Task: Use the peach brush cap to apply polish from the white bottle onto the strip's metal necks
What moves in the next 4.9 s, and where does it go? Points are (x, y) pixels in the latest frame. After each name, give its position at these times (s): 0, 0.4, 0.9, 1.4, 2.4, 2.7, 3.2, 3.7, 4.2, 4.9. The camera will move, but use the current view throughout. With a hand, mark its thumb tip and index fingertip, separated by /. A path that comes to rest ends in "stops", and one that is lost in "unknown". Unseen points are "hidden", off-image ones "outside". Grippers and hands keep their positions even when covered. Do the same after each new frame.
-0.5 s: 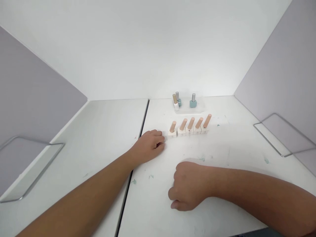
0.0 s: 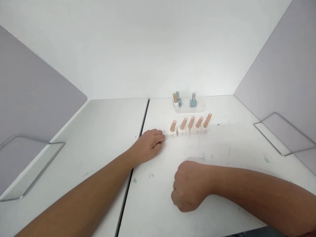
left hand: (158, 144)/(156, 148) (160, 146)/(153, 147) (167, 147)/(154, 150) (169, 147)/(153, 150) (163, 146)/(154, 148) (161, 148)/(153, 148) (160, 149)/(153, 148) (160, 148)/(153, 148) (164, 148)/(154, 149) (165, 147)/(155, 149)
right hand: (180, 200)/(192, 198) (176, 200)/(189, 196) (176, 197)/(186, 193) (173, 196)/(183, 189) (173, 193)/(181, 186) stops

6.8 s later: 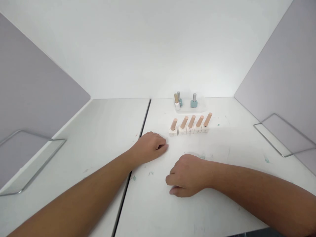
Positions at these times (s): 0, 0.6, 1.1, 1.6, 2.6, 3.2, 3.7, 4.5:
right hand: (172, 191)/(180, 185) (172, 192)/(180, 185) (172, 190)/(180, 185) (172, 192)/(180, 185) (171, 191)/(173, 183) stops

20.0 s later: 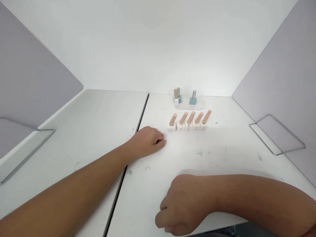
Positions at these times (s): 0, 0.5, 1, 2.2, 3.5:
right hand: (165, 234)/(167, 226) (167, 235)/(165, 226) (167, 235)/(165, 226) (165, 232)/(163, 229) (165, 233)/(161, 230)

